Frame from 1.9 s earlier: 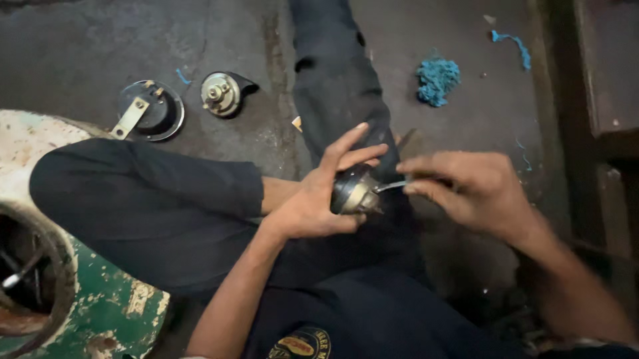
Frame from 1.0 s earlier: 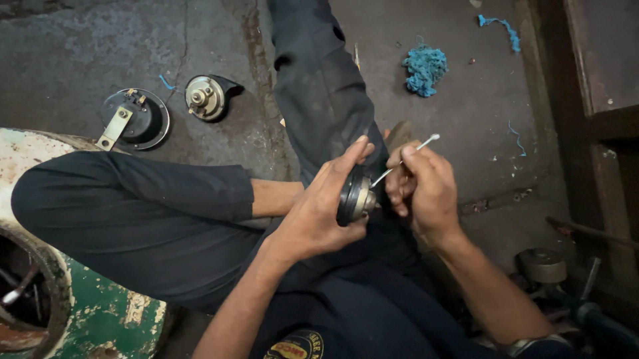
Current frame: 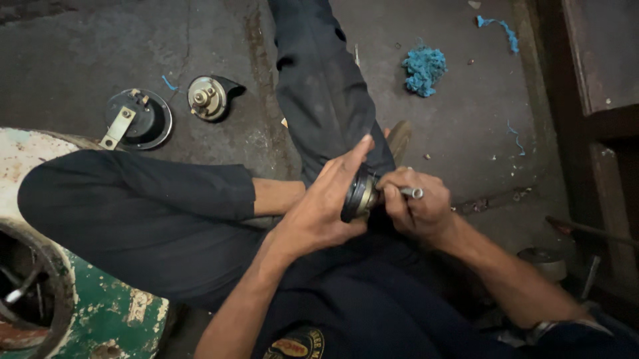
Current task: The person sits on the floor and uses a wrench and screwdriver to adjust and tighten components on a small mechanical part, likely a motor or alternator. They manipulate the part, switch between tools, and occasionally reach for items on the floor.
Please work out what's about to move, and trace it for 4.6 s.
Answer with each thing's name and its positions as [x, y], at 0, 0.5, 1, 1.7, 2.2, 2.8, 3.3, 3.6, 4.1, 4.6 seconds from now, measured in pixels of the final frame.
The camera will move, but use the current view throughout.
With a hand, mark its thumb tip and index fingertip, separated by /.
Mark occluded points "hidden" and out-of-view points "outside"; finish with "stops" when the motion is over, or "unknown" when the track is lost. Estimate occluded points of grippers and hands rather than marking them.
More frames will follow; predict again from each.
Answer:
small silver wrench: [399, 191] [402, 156] [395, 157] [394, 201] [403, 167] [401, 155] [384, 203] [434, 158] [387, 206] [405, 167]
left hand: [362, 221]/[366, 138] [363, 220]/[368, 143] [365, 220]/[370, 144] [359, 220]/[369, 147] [359, 217]/[364, 144] [360, 218]/[368, 146] [354, 224]/[372, 150] [359, 219]/[370, 149] [355, 222]/[375, 148] [358, 220]/[370, 148]
right hand: [389, 182]/[383, 184] [409, 143]/[399, 157] [399, 143]/[392, 156] [381, 195]/[382, 197] [428, 153]/[410, 165] [408, 142]/[398, 155] [381, 202]/[378, 196] [440, 152]/[420, 161] [380, 202]/[379, 198] [404, 159]/[391, 174]

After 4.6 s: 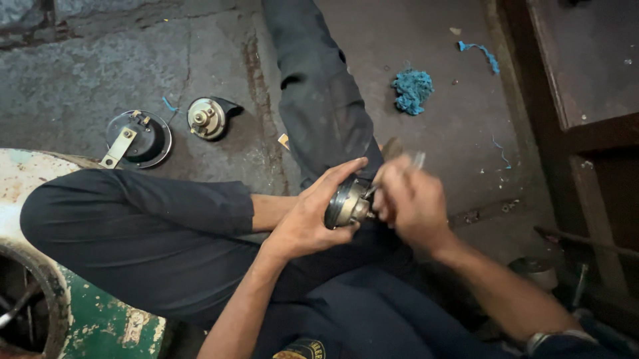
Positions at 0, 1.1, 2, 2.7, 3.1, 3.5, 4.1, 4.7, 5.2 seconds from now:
black and silver snail horn: [348, 203] [351, 202] [274, 183] [277, 177] [279, 176] [282, 175] [286, 187] [284, 195] [287, 194]
small silver wrench: [393, 177] [393, 163] [320, 159] [322, 164] [323, 157] [317, 161] [330, 161] [321, 176] [325, 171]
left hand: [351, 229]/[360, 161] [354, 227]/[360, 159] [238, 162]/[271, 142] [249, 157]/[270, 141] [255, 158]/[274, 142] [265, 159]/[277, 142] [263, 159]/[291, 147] [270, 167]/[298, 155] [271, 168]/[297, 153]
right hand: [392, 170]/[380, 184] [400, 147]/[388, 163] [333, 172]/[325, 145] [299, 169]/[300, 160] [303, 165]/[301, 158] [301, 167]/[304, 160] [308, 172]/[306, 162] [308, 181]/[303, 173] [308, 181]/[307, 171]

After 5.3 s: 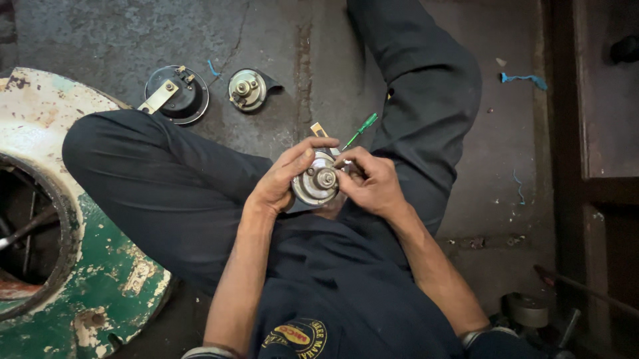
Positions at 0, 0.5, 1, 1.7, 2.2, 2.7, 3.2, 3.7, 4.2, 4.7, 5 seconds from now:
black and silver snail horn: [316, 179] [313, 181] [314, 180] [317, 180] [315, 178] [319, 175] [323, 176] [322, 182] [333, 166] [318, 153] [314, 160]
small silver wrench: [352, 167] [356, 167] [355, 167] [358, 167] [358, 165] [367, 155] [363, 158] [359, 165] [386, 152] [366, 158] [349, 165]
left hand: [310, 151]/[334, 144] [303, 147]/[330, 138] [302, 148]/[331, 137] [308, 151]/[333, 139] [304, 150]/[331, 136] [278, 141]/[328, 127] [305, 157]/[334, 128] [310, 161]/[335, 134] [262, 150]/[322, 117] [311, 154]/[325, 134] [290, 139]/[323, 140]
right hand: [337, 173]/[339, 164] [336, 173]/[338, 162] [338, 173]/[339, 162] [340, 171]/[339, 162] [338, 170]/[339, 158] [347, 163]/[344, 154] [347, 168]/[340, 160] [342, 174]/[342, 164] [357, 161]/[357, 157] [340, 166]/[346, 164] [330, 169]/[338, 165]

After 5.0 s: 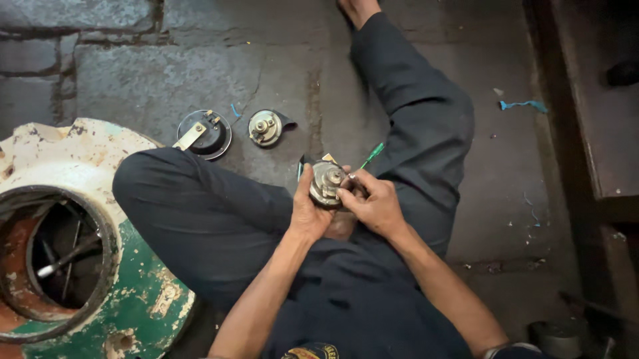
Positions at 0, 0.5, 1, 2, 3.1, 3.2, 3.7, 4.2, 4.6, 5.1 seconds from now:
black and silver snail horn: [326, 183] [328, 186] [332, 178] [329, 181] [330, 180] [331, 180] [319, 176] stops
small silver wrench: [358, 186] [358, 184] [368, 177] [362, 179] [359, 178] [360, 178] [368, 207] [341, 207] stops
left hand: [304, 165]/[334, 165] [300, 167]/[334, 168] [307, 161]/[335, 163] [310, 161]/[335, 164] [311, 162]/[335, 163] [311, 161]/[335, 163] [292, 157]/[326, 154] [286, 157]/[321, 153] stops
right hand: [341, 191]/[348, 187] [346, 193]/[348, 185] [348, 192]/[355, 175] [346, 190]/[351, 173] [350, 190]/[349, 169] [350, 191]/[348, 170] [360, 210]/[351, 195] [343, 222]/[333, 214] [340, 206]/[340, 200] [338, 208]/[338, 206]

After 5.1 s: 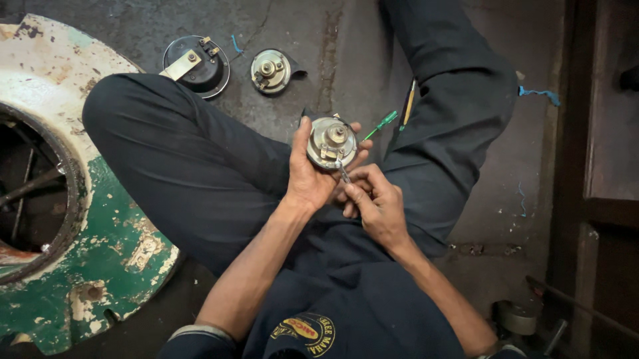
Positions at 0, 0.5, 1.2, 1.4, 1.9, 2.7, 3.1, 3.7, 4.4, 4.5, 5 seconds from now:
black and silver snail horn: [330, 143] [327, 144] [336, 150] [336, 151] [342, 151] [338, 151] [341, 152] [333, 145] [339, 145] [339, 147] [347, 152]
small silver wrench: [348, 182] [353, 181] [366, 177] [368, 177] [372, 170] [373, 177] [374, 175] [365, 187] [380, 159] [381, 161] [373, 198]
left hand: [299, 119]/[339, 119] [304, 122]/[339, 121] [324, 128]/[347, 133] [330, 129]/[350, 137] [340, 134]/[350, 141] [314, 124]/[354, 131] [322, 128]/[362, 142] [324, 132]/[348, 133] [343, 141]/[350, 133] stops
right hand: [350, 184]/[349, 181] [351, 182]/[348, 184] [373, 186]/[363, 179] [377, 189]/[373, 183] [371, 194]/[372, 179] [376, 178]/[384, 191] [374, 175]/[382, 179] [357, 203]/[368, 172] [372, 159]/[363, 158] [373, 160]/[364, 159] [372, 194]/[363, 188]

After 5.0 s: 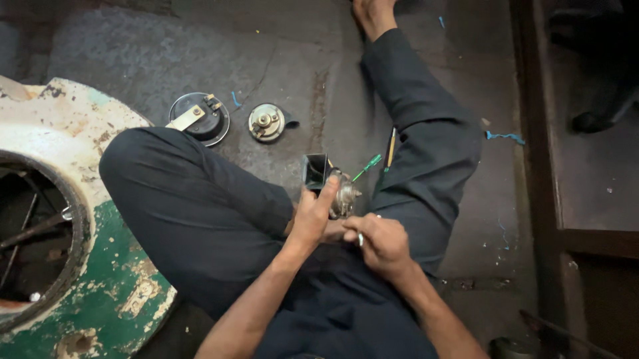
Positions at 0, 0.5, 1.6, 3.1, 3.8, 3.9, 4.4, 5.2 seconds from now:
black and silver snail horn: [334, 190] [330, 193] [331, 195] [322, 184] [311, 180] [317, 177] [317, 178] [326, 183]
small silver wrench: [359, 231] [380, 217] [359, 211] [357, 202] [342, 201] [347, 198] [347, 201] [351, 204]
left hand: [334, 180]/[339, 177] [310, 170]/[342, 178] [309, 173]/[345, 180] [310, 173]/[331, 164] [304, 172]/[326, 158] [305, 171]/[319, 155] [308, 171]/[316, 150] [319, 174]/[328, 157]
right hand: [359, 228]/[350, 222] [380, 220]/[368, 225] [358, 205]/[369, 202] [357, 203]/[353, 210] [348, 203]/[346, 210] [348, 200]/[346, 206] [349, 200]/[350, 209] [347, 204]/[348, 211]

